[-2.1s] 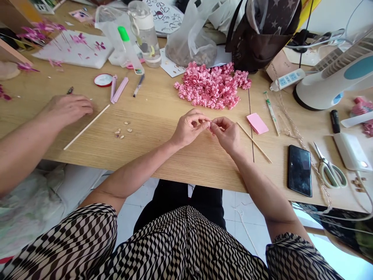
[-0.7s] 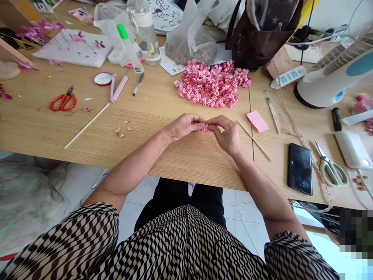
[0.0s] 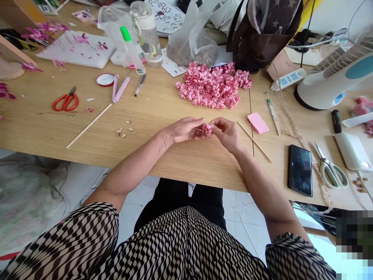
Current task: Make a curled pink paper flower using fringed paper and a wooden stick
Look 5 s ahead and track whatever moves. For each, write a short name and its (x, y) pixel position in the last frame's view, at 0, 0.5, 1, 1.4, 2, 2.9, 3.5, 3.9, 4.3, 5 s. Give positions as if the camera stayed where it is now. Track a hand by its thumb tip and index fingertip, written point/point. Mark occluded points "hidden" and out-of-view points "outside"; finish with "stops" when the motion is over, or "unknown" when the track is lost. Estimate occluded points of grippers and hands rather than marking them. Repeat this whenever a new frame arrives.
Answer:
curled pink paper flower: (207, 130) (214, 126) stops
left hand: (209, 118)/(209, 131) (211, 117)/(206, 121) (209, 121)/(209, 120) (205, 117)/(207, 118) (211, 122)/(210, 122) (211, 119)/(206, 120) (211, 120)/(210, 119) (211, 121)/(210, 122) (212, 122)/(211, 121) (214, 126)/(209, 124)
right hand: (208, 125)/(208, 129) (214, 121)/(214, 125) stops

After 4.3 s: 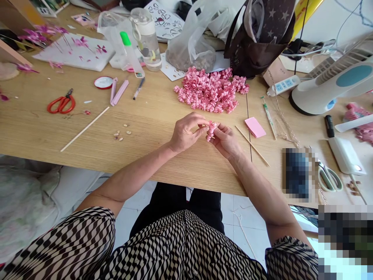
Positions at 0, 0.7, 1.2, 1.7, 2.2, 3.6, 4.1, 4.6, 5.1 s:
curled pink paper flower: (212, 130) (211, 128) (209, 131) (205, 133) (204, 133) (214, 130) stops
left hand: (210, 126)/(210, 125) (212, 130)/(207, 128) (213, 128)/(209, 127) (209, 129)/(206, 130) (208, 130)/(205, 131) (212, 128)/(209, 124) (211, 128)/(209, 124) (207, 122)/(205, 118) (209, 125)/(211, 123)

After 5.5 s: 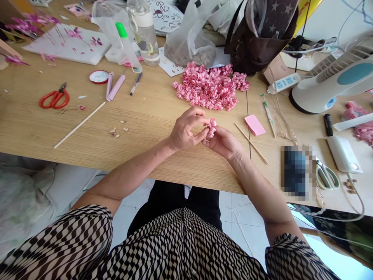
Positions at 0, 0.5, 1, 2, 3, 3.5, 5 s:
curled pink paper flower: (212, 128) (211, 128) (211, 128) (210, 127) (209, 125) (209, 126) (205, 132)
left hand: (210, 128)/(211, 124) (208, 124)/(209, 121) (211, 128)/(209, 124) (209, 125)/(209, 122) (208, 122)/(209, 121) (212, 126)/(212, 122) (209, 129)/(206, 132)
right hand: (210, 125)/(211, 125) (210, 124)/(210, 126) (210, 125)/(209, 124) (211, 123)/(211, 126) (210, 122)/(211, 126) (210, 126)/(209, 127) (207, 128)/(204, 130)

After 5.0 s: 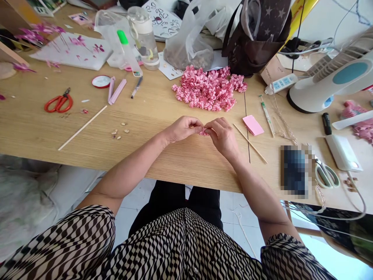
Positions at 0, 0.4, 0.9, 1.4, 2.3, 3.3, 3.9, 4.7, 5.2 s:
curled pink paper flower: (203, 132) (201, 133) (209, 125) stops
left hand: (207, 129)/(204, 132) (206, 126)/(204, 130) (208, 124)/(207, 119) (206, 120)/(205, 117) (206, 121)/(207, 121) (204, 119)/(206, 119) (202, 119)/(205, 119) (204, 121)/(206, 122) (210, 126)/(209, 123)
right hand: (205, 128)/(202, 130) (204, 129)/(203, 132) (211, 123)/(211, 127) (209, 124)/(209, 127) (210, 124)/(210, 126) (208, 125)/(209, 127) (207, 125)/(208, 127) (209, 122)/(211, 126) (207, 126)/(207, 129)

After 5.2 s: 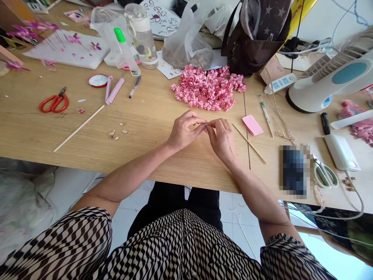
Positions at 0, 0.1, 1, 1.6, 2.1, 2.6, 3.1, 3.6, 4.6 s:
curled pink paper flower: (207, 126) (206, 128) (202, 130) (201, 136) (199, 140) (198, 132) (209, 126) (205, 127) (202, 128)
left hand: (209, 126)/(208, 123) (209, 126)/(208, 124) (205, 126)/(203, 129) (204, 131)/(202, 135) (203, 137)/(201, 138) (204, 126)/(200, 129) (206, 123)/(208, 121) (206, 120)/(206, 118) (203, 125)/(200, 126)
right hand: (207, 126)/(206, 129) (207, 126)/(206, 129) (205, 128)/(204, 129) (204, 132)/(201, 133) (200, 137)/(199, 139) (201, 132)/(203, 134) (208, 125)/(210, 129) (205, 126)/(208, 130) (270, 135)/(270, 133)

